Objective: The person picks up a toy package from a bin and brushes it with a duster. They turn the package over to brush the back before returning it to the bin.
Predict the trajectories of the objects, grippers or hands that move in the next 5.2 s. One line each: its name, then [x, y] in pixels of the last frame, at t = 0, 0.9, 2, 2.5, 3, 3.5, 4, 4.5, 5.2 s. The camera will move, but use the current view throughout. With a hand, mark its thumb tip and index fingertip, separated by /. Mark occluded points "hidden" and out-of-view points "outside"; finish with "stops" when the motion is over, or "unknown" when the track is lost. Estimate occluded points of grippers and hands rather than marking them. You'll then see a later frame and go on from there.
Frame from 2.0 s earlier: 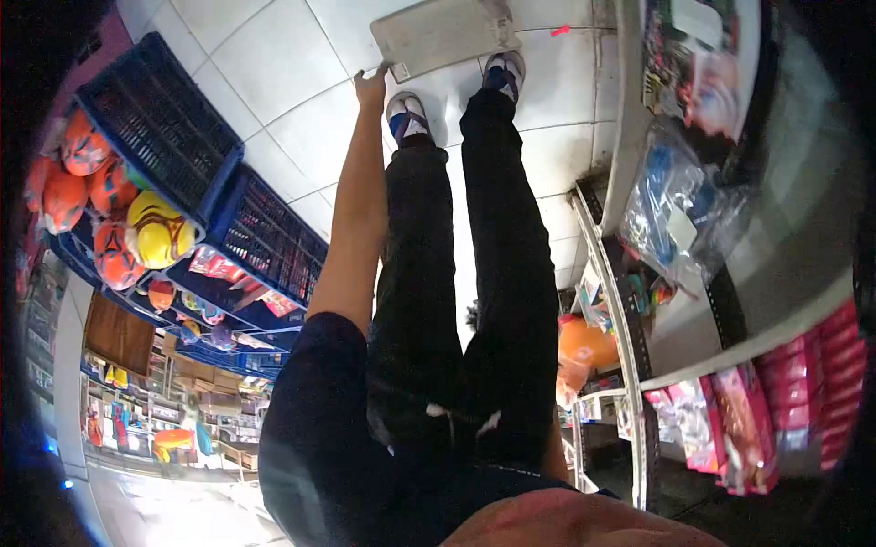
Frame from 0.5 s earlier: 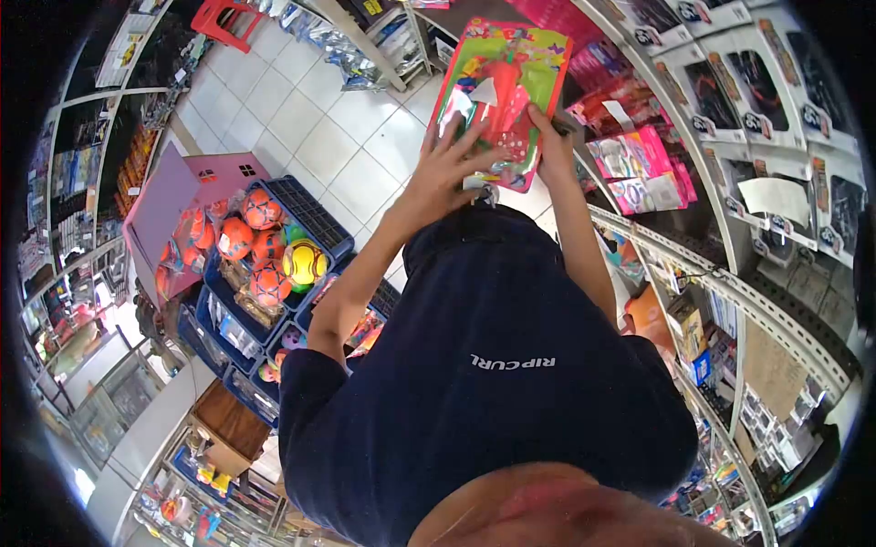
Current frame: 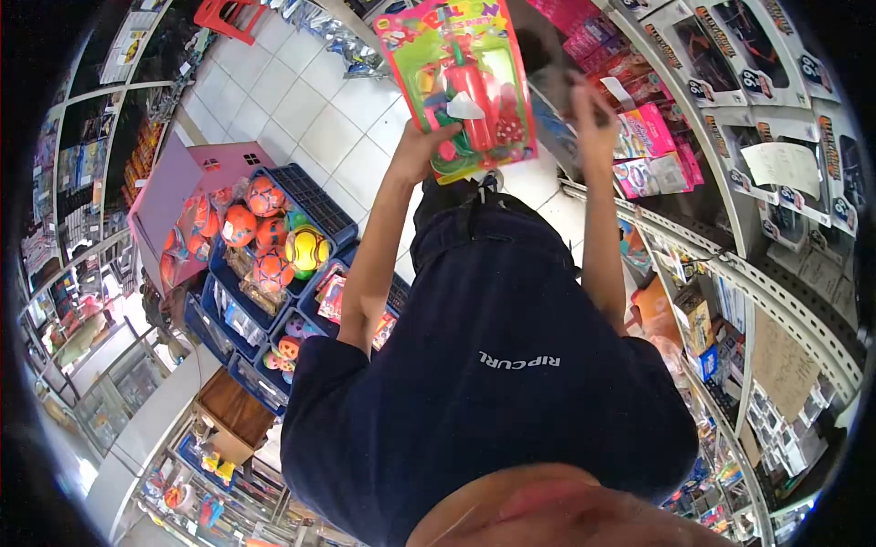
green toy package with red pump: [461, 88] [434, 68] [389, 67] [400, 70] [399, 68] [392, 69] [409, 63] [433, 76] [395, 130]
black and grey feather duster: [564, 79] [502, 86] [522, 125] [530, 114] [532, 125] [517, 147] [515, 139] [547, 67] [476, 100]
left hand: [459, 126]/[460, 107] [438, 128]/[437, 126] [423, 104]/[413, 96] [437, 109]/[430, 102] [434, 110]/[429, 104] [417, 103]/[413, 92] [434, 118]/[436, 112] [446, 122]/[448, 117] [408, 160]/[408, 157]
right hand: [579, 90]/[571, 83] [577, 78]/[554, 76] [573, 116]/[559, 118] [581, 115]/[565, 114] [581, 121]/[565, 119] [547, 153]/[541, 149] [555, 141]/[544, 140] [581, 72]/[567, 66] [513, 89]/[509, 87]

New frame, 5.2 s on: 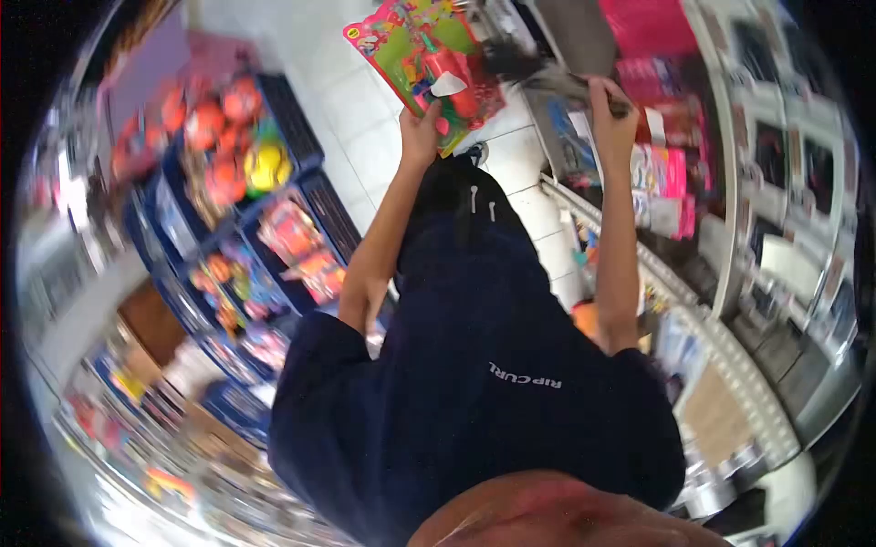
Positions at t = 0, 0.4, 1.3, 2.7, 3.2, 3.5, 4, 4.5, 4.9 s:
green toy package with red pump: [427, 68] [367, 223] [324, 275] [338, 281] [338, 281] [338, 281] hidden hidden hidden
white balloon package with orange pump: hidden hidden hidden [300, 268] [267, 310] [275, 347] [313, 293] [392, 148] [395, 16]
black and grey feather duster: [547, 77] [511, 202] hidden hidden [388, 234] [299, 293] [361, 260] [474, 206] [445, 124]
left hand: [439, 103]/[439, 101] [361, 240]/[357, 240] [329, 294]/[327, 301] [319, 253]/[319, 252] [260, 322]/[265, 318] [249, 375]/[254, 364] [250, 323]/[251, 302] [310, 165]/[348, 130] [327, 9]/[367, 3]
right hand: [592, 85]/[585, 80] [511, 181]/[517, 183] [450, 247]/[459, 242] [457, 242]/[464, 241] [392, 229]/[399, 235] [291, 294]/[292, 291] [394, 236]/[364, 232] [467, 186]/[471, 170] [449, 96]/[443, 87]

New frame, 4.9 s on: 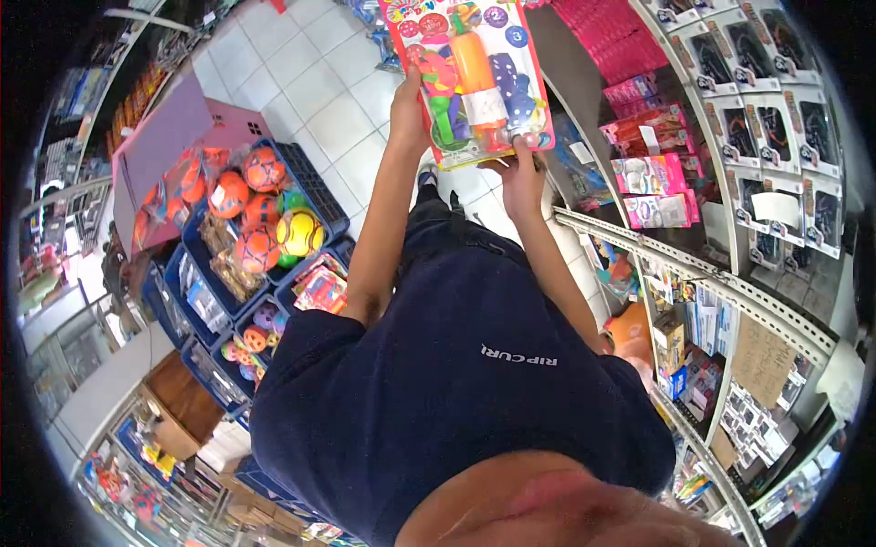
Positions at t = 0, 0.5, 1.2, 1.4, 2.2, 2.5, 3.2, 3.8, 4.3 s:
white balloon package with orange pump: [468, 75] [488, 52] [496, 59] [487, 59] [463, 71] [441, 77] [443, 90] [451, 109] [442, 109]
black and grey feather duster: [517, 163] [581, 86] [568, 40] [608, 36] [540, 71] [519, 53] [511, 56] [519, 59] [511, 92]
left hand: [411, 67]/[440, 63] [444, 34]/[458, 58] [460, 43]/[473, 59] [443, 38]/[463, 54] [421, 42]/[440, 53] [386, 9]/[408, 11] [407, 26]/[417, 27] [392, 71]/[415, 68] [387, 57]/[399, 66]
right hand: [519, 140]/[509, 133] [644, 126]/[631, 110] [611, 51]/[604, 47] [621, 49]/[612, 43] [514, 52]/[516, 50] [492, 45]/[490, 42] [479, 56]/[480, 54] [494, 60]/[492, 67] [488, 90]/[487, 95]

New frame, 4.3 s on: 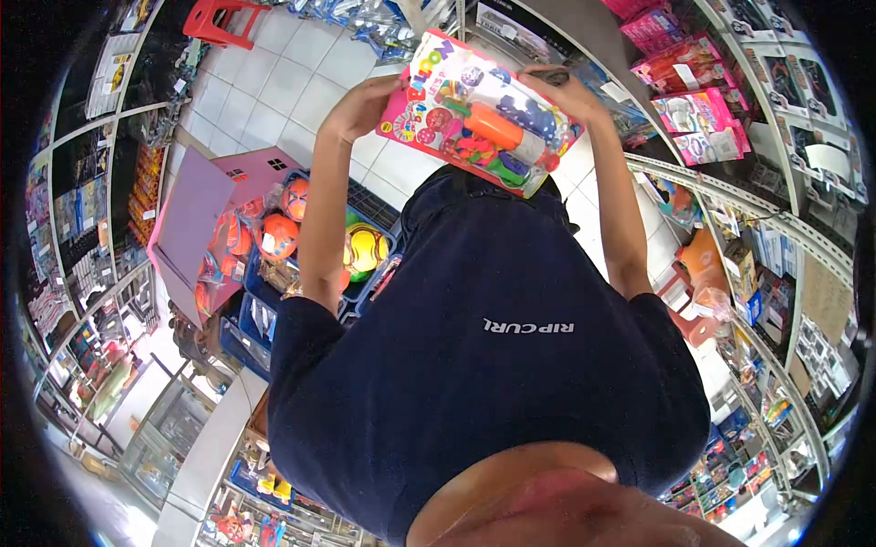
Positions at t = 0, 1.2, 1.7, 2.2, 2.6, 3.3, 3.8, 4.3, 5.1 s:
white balloon package with orange pump: [482, 116] [418, 31] [416, 27] [417, 29] [443, 32] [453, 82] [453, 61] [437, 43] [430, 63]
black and grey feather duster: [547, 77] [599, 58] [544, 85] [623, 12] [514, 27] [541, 57] [583, 64] [516, 74] [545, 26]
left hand: [399, 78]/[415, 81] [384, 70]/[369, 59] [381, 75]/[364, 66] [379, 82]/[363, 72] [402, 75]/[392, 72] [444, 95]/[441, 84] [414, 95]/[406, 82] [419, 69]/[414, 59] [415, 81]/[407, 74]
right hand: [523, 83]/[521, 85] [620, 73]/[612, 66] [603, 61]/[592, 61] [666, 19]/[648, 19] [564, 26]/[553, 24] [539, 58]/[534, 55] [602, 80]/[598, 76] [550, 82]/[539, 80] [568, 37]/[563, 34]

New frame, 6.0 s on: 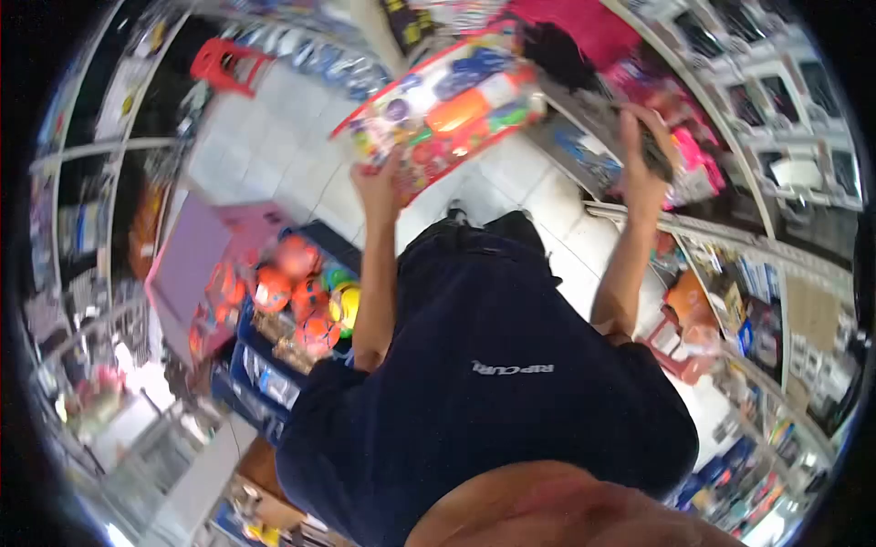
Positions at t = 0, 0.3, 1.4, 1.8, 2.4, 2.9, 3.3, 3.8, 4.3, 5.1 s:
white balloon package with orange pump: [441, 112] [459, 104] [528, 121] [540, 135] [547, 138] [542, 143] [549, 156] [550, 163] [549, 166] [549, 170]
black and grey feather duster: [597, 98] [639, 119] [668, 153] [676, 159] [683, 142] [695, 139] [683, 130] [678, 141] [655, 145] [642, 161]
left hand: [400, 147]/[392, 144] [416, 139]/[403, 126] [504, 156]/[484, 139] [523, 171]/[505, 153] [519, 177]/[503, 167] [510, 183]/[491, 177] [518, 196]/[502, 185] [518, 200]/[509, 194] [531, 198]/[523, 192] [532, 201]/[524, 195]
right hand: [624, 119]/[619, 115] [652, 140]/[648, 135] [688, 165]/[682, 163] [701, 168]/[696, 161] [719, 157]/[712, 153] [734, 153]/[727, 147] [725, 148]/[722, 139] [705, 150]/[698, 145] [680, 157]/[672, 151] [669, 158]/[662, 155]

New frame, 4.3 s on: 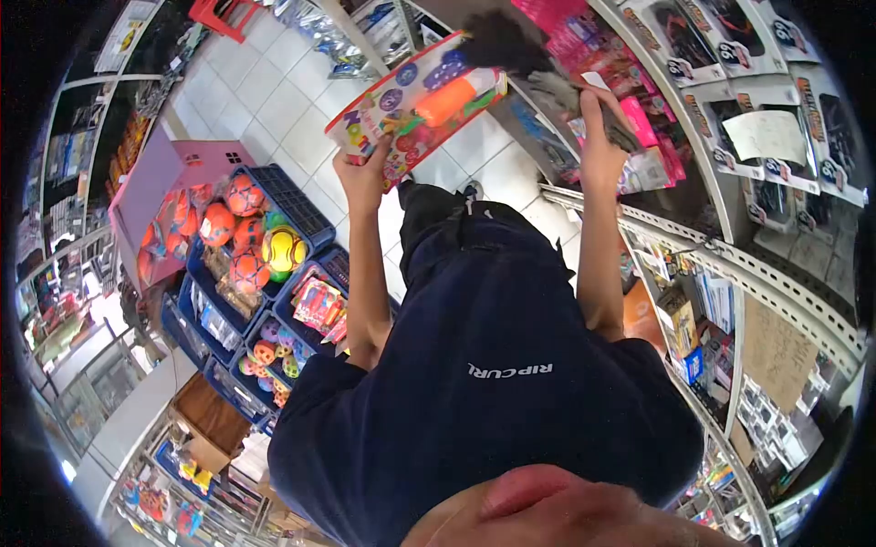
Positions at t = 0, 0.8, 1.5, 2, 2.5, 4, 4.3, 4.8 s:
white balloon package with orange pump: [418, 105] [419, 110] [423, 109] [404, 105] [394, 91] [413, 96] [414, 114] [408, 107]
black and grey feather duster: [547, 82] [519, 96] [501, 117] [495, 130] [492, 126] [560, 45] [524, 54] [507, 63]
left hand: [390, 137]/[386, 130] [393, 140]/[388, 135] [406, 141]/[402, 137] [378, 140]/[369, 133] [365, 127]/[358, 120] [373, 129]/[364, 120] [376, 141]/[370, 136] [385, 133]/[381, 132]
right hand: [581, 98]/[576, 94] [557, 94]/[554, 92] [556, 98]/[548, 99] [539, 118]/[529, 122] [529, 107]/[523, 110] [601, 49]/[597, 47] [574, 43]/[561, 43] [525, 68]/[523, 68]

